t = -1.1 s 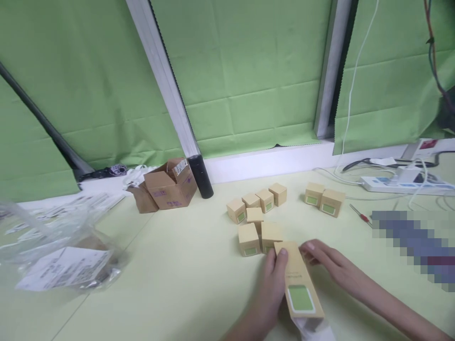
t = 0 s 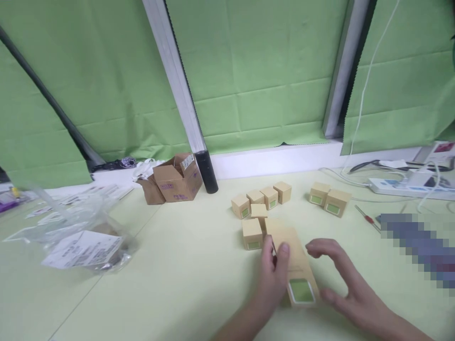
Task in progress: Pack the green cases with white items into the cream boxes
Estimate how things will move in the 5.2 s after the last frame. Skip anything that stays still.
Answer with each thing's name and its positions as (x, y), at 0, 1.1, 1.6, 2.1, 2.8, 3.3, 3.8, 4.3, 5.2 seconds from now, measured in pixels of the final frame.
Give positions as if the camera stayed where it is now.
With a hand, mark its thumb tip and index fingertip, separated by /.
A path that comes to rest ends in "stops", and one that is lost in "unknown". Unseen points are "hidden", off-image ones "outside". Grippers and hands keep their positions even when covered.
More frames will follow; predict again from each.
cream box with green label: (293, 270) (302, 282) (255, 274) (226, 237) hidden hidden (221, 231) stops
cream box with green label: (252, 233) (252, 233) (252, 233) (252, 233) (233, 228) (230, 230) (237, 227) (237, 227) (241, 224)
cream box with green label: (274, 233) (274, 233) (274, 233) (274, 233) (277, 221) (277, 220) (277, 220) (277, 220) (276, 229)
cream box with green label: (259, 212) (259, 212) (259, 212) (259, 212) (259, 212) (257, 224) (253, 223) (253, 223) (258, 222)
cream box with green label: (255, 197) (255, 197) (255, 197) (255, 197) (255, 197) (255, 197) (255, 197) (246, 201) (251, 198)
cream box with green label: (269, 197) (269, 197) (269, 197) (269, 197) (269, 197) (269, 197) (269, 197) (261, 202) (253, 202)
left hand: (287, 248)/(286, 243) (318, 304)/(292, 254) (263, 293)/(261, 259) (246, 245)/(236, 214) (238, 233)/(230, 217) (237, 236)/(228, 218) (239, 198)/(233, 192) (245, 201)/(244, 198) (249, 237)/(234, 201)
right hand: (313, 287)/(307, 256) (298, 260)/(294, 268) unknown

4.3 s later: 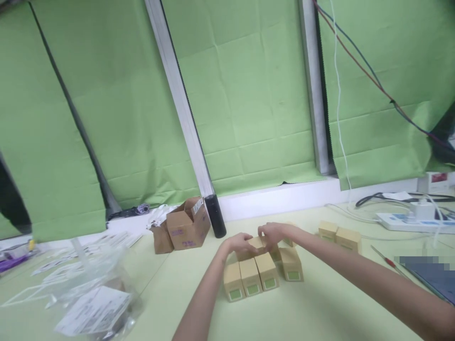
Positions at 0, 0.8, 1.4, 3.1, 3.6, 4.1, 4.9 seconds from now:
cream box with green label: (234, 282) (234, 282) (234, 282) (234, 282) (257, 267) (258, 268) (257, 263)
cream box with green label: (250, 277) (254, 273) (264, 260) (264, 257) (272, 263) stops
cream box with green label: (291, 264) (291, 277) (297, 254) (297, 254) (305, 257) (311, 260) (304, 254)
cream box with green label: (267, 271) (272, 270) (280, 256) (280, 256) (287, 260) (293, 263) (290, 261)
cream box with green label: (244, 253) hidden hidden (246, 240) (253, 243) stops
cream box with green label: (257, 245) (258, 243) (258, 243) (258, 243) (272, 239) (273, 242) (265, 236)
cream box with green label: (272, 245) (264, 246) (273, 237) (273, 237) (280, 238) stops
cream box with green label: (287, 242) (287, 242) (287, 242) (287, 242) (297, 235) (301, 238) (293, 234)
cream box with green label: (328, 231) (328, 231) (326, 233) (302, 231) (311, 235) (316, 238) (310, 235)
cream box with green label: (348, 241) (348, 241) (347, 245) (311, 249) (322, 256) (329, 258) (321, 252)
left hand: (256, 246)/(255, 242) (263, 290)/(245, 246) (275, 270)/(258, 241) unknown
right hand: (261, 242)/(259, 237) (267, 267)/(265, 240) (319, 226)/(318, 222) (310, 217)/(297, 216) (308, 231)/(303, 228) (323, 229)/(315, 227) (314, 240)/(309, 225)

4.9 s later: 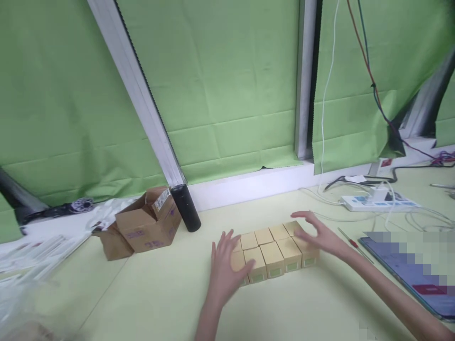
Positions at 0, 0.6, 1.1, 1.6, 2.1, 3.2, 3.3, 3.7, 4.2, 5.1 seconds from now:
cream box with green label: (238, 266) hidden hidden (235, 246) stops
cream box with green label: (255, 264) (250, 241) stops
cream box with green label: (290, 254) (281, 241) (280, 240) (282, 237) (282, 237) (282, 237) (282, 237) (282, 237) (281, 238) (264, 297)
cream box with green label: (273, 260) (265, 240) stops
cream box with green label: (235, 244) hidden hidden (232, 227) stops
cream box with green label: (249, 241) hidden hidden (245, 224) stops
cream box with green label: (264, 237) (258, 222) stops
cream box with green label: (279, 233) hidden hidden (275, 221) stops
cream box with green label: (307, 250) (304, 251) (301, 251) (312, 318) (299, 321) (292, 312) (287, 307) (296, 313) (216, 301) hidden
green case with clear base: hidden hidden hidden hidden hidden (292, 280) (295, 278) (293, 288) (292, 297) (292, 297)
left hand: (251, 261)/(240, 236) (263, 249)/(250, 221) (263, 253)/(254, 224) (300, 335)/(271, 272) (275, 327)/(273, 283) (260, 304)/(253, 271) (257, 299)/(248, 269) (251, 280)/(255, 276) (209, 274)/(191, 270) (251, 319)/(261, 280)
right hand: (298, 235)/(291, 217) (272, 246)/(266, 219) (274, 247)/(267, 219) (318, 301)/(302, 278) (299, 308)/(292, 305) (313, 280)/(304, 277) (313, 279)/(303, 276) (283, 307)/(264, 301) (281, 247)/(271, 227) (283, 302)/(274, 299)

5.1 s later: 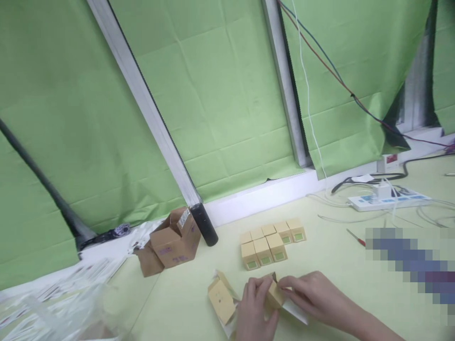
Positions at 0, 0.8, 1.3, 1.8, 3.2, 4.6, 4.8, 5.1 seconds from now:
cream box with green label: (277, 296) (270, 280) (254, 279) (223, 279) (223, 290) hidden hidden hidden
cream box with green label: (277, 247) (277, 247) (277, 247) (276, 246) (283, 295) (231, 272) (223, 281) (210, 297)
green case with clear base: hidden (291, 254) (314, 275) stops
left hand: (267, 315)/(272, 279) (270, 291)/(258, 273) (251, 275)/(256, 270) (226, 278)/(216, 277) (269, 306)/(275, 278) (227, 269)/(232, 269) unknown
right hand: (288, 293)/(281, 292) (302, 251)/(299, 256) (276, 284)/(260, 282) (275, 255)/(259, 241) (290, 286)/(285, 288) (259, 272)/(252, 273) (253, 255)/(249, 245) (265, 264)/(260, 248)

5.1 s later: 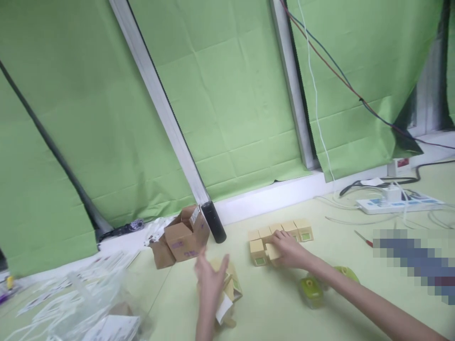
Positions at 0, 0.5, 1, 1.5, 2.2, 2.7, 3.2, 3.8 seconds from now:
cream box with green label: (258, 252) (258, 252) (258, 252) (258, 252) (258, 252) (258, 252) (259, 253) (278, 285)
cream box with green label: (274, 252) (288, 275) (281, 274) (280, 283) (242, 264) (224, 271) (209, 274) (190, 278)
green case with clear base: hidden hidden hidden (286, 277) hidden hidden (294, 289) (294, 289)
left hand: (229, 260)/(210, 250) (275, 289)/(279, 257) (276, 289)/(277, 264) (270, 297)/(275, 275) (245, 260)/(247, 257) (223, 266)/(227, 265) (212, 262)/(186, 254) (282, 291)/(277, 274)
right hand: (274, 258)/(269, 244) (295, 284)/(284, 270) (293, 282)/(294, 279) (296, 269)/(293, 273) (260, 274)/(248, 273) (241, 276)/(233, 280) (256, 250)/(255, 242) (291, 291)/(288, 290)

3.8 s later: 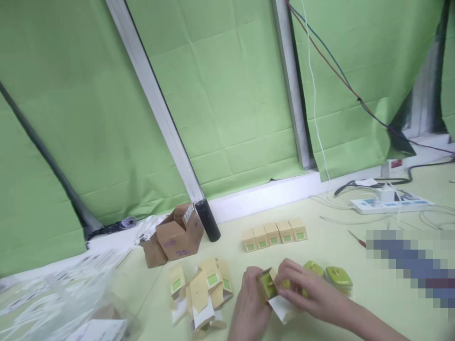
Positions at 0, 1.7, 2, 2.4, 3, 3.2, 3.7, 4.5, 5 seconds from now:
cream box with green label: (270, 288) (197, 272) hidden hidden hidden hidden hidden hidden hidden
cream box with green label: (285, 232) (285, 232) (285, 232) (285, 232) (285, 232) (285, 232) (285, 232) (284, 232) (280, 269)
cream box with green label: (298, 229) (298, 230) (294, 239) (279, 269) (282, 268) (266, 258) (261, 260) (186, 261) hidden
green case with clear base: (269, 284) hidden hidden hidden (306, 316) stops
green case with clear base: hidden hidden hidden hidden (295, 258) (321, 238) (329, 256) stops
left hand: (274, 294)/(269, 276) (202, 259)/(171, 255) (254, 260)/(237, 232) (270, 278)/(275, 259) (276, 279)/(277, 255) (276, 265)/(259, 247) (260, 251)/(268, 252) (204, 243)/(181, 238) (277, 283)/(278, 260)
right hand: (283, 295)/(280, 293) (292, 224)/(292, 219) (306, 249)/(300, 236) (293, 274)/(291, 273) (303, 251)/(300, 254) (326, 237)/(323, 240) (282, 264)/(264, 256) (281, 229)/(280, 224) (292, 289)/(293, 282)

